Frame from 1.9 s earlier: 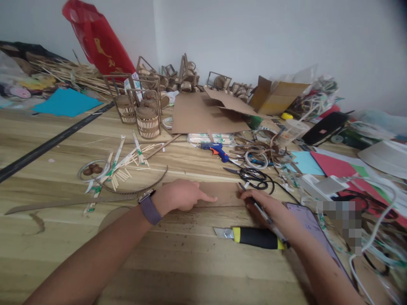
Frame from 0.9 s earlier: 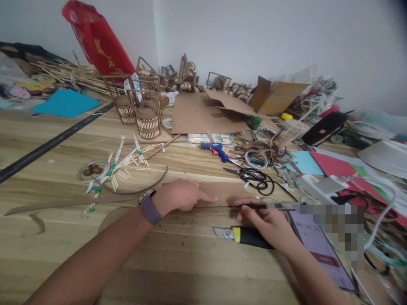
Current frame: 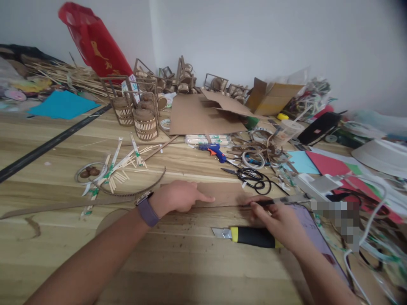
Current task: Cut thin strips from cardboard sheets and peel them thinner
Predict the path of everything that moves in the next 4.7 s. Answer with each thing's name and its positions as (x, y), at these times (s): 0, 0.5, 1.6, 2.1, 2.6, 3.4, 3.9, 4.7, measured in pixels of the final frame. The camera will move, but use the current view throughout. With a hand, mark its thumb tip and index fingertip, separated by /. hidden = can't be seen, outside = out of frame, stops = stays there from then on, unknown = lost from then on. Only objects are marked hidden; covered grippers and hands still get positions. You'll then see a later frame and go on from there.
black and clear pen: (273, 202) (255, 222) (232, 216) (232, 215) (220, 211) (185, 213) (222, 205) (187, 209)
narrow cardboard straightedge strip: (213, 193) (213, 193) (198, 194) stops
left hand: (189, 200)/(214, 201) (190, 199)/(214, 201) (164, 204)/(179, 206) (166, 199)/(179, 204) (165, 200)/(177, 206) (163, 198)/(166, 207) (166, 200)/(178, 205) (165, 200)/(167, 207)
right hand: (251, 202)/(252, 221) (241, 203)/(231, 199) (223, 202)/(218, 205) (223, 201)/(217, 204) (191, 209)/(188, 213) (165, 211)/(163, 212) (201, 204)/(203, 211) (166, 209)/(164, 212)

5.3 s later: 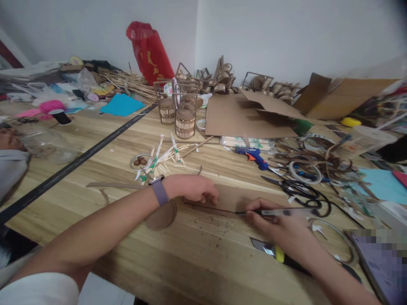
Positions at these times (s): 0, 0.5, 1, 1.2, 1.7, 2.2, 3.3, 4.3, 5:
black and clear pen: (277, 212) (256, 185) (255, 177) stops
yellow and black utility knife: (296, 264) (296, 264) (308, 262) (321, 255) (322, 255) (330, 254) (323, 223) (311, 224) (291, 224)
wide rectangular cardboard piece: (229, 213) (229, 213) (229, 213) (241, 210) (239, 208) (236, 214) (235, 212) (234, 209) (229, 206)
narrow cardboard straightedge strip: (240, 198) (243, 196) (248, 193) (250, 187) stops
left hand: (201, 198)/(213, 207) (213, 208)/(213, 206) (217, 189)/(218, 191) (228, 201)/(221, 198) (229, 225)/(222, 202) (221, 231)/(220, 206) (213, 223)/(220, 205) (215, 220)/(223, 196) (220, 187)/(222, 175)
right hand: (249, 211)/(250, 217) (268, 190)/(268, 190) (295, 268)/(278, 248) (289, 249)/(273, 234) (271, 211)/(265, 225) (272, 224)/(269, 229) (295, 214)/(288, 200) (280, 231)/(273, 219) (261, 223)/(249, 214)

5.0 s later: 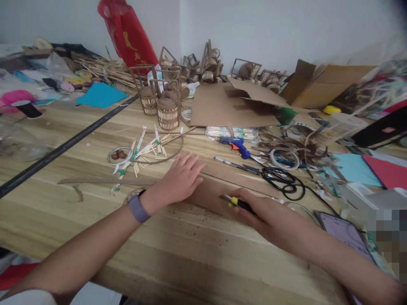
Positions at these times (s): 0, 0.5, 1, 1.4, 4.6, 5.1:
yellow and black utility knife: (248, 208) (231, 212) (230, 212) (230, 212) (245, 222) (235, 213)
left hand: (201, 176)/(204, 165) (215, 182)/(212, 164) (215, 183)/(212, 165) unknown
right hand: (236, 208)/(227, 201) (222, 210)/(219, 206) (222, 210)/(215, 203) (221, 210)/(216, 204) (247, 215)/(232, 213) (235, 209)/(226, 209)

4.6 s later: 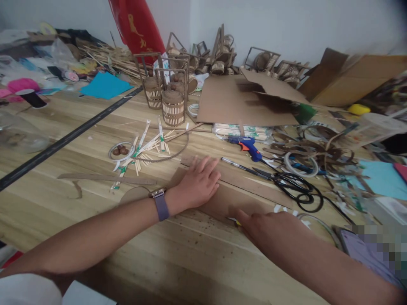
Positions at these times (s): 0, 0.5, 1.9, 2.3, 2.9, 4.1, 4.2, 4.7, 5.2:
yellow and black utility knife: (252, 231) (241, 220) hidden hidden (289, 247) (285, 236) (259, 230) (232, 215) (230, 214)
left hand: (218, 184)/(216, 178) (221, 181)/(217, 179) (220, 181)/(217, 180) (220, 181)/(217, 181) (220, 181)/(216, 180) (221, 181)/(218, 181) (220, 179)/(219, 181) (212, 169)/(217, 173) (220, 179)/(218, 182)
right hand: (255, 225)/(237, 220) (242, 216)/(231, 214) unknown

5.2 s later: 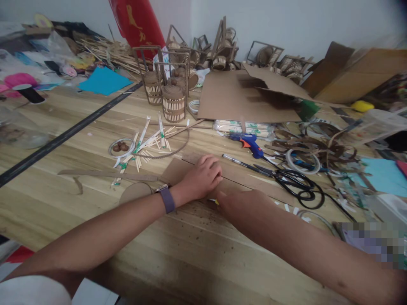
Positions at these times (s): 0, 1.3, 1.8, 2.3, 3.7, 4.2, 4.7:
yellow and black utility knife: (231, 210) hidden (296, 247) hidden (233, 212) (268, 229) (323, 256)
wide rectangular cardboard piece: (219, 188) (219, 188) (219, 188) (219, 188) (219, 188) (219, 188) (222, 202)
left hand: (221, 176)/(219, 179) (220, 177)/(217, 178) (220, 176)/(218, 179) (216, 170)/(220, 174) (219, 175)/(215, 181) (219, 173)/(216, 178) (219, 222)/(229, 187)

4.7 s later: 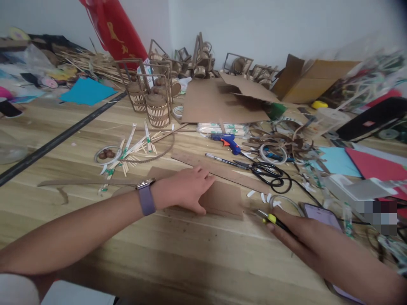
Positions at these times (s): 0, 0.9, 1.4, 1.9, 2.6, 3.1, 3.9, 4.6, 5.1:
yellow and black utility knife: (285, 227) (246, 208) (225, 194) (224, 195) (224, 196) (225, 197) (233, 202) (241, 206) (227, 197)
wide rectangular cardboard piece: (203, 194) (206, 212) (203, 203) stops
left hand: (203, 214)/(211, 182) (189, 169)/(183, 155) (200, 162)/(199, 150) (208, 169)/(205, 153) (208, 169)/(204, 153) (206, 168)/(204, 153) (205, 167)/(204, 153) (210, 171)/(211, 157) (203, 163)/(209, 155)
right hand: (268, 221)/(264, 222) (223, 205)/(220, 197) (213, 191)/(218, 193) (214, 192)/(218, 195) (222, 193)/(219, 195) (222, 195)/(220, 196) unknown

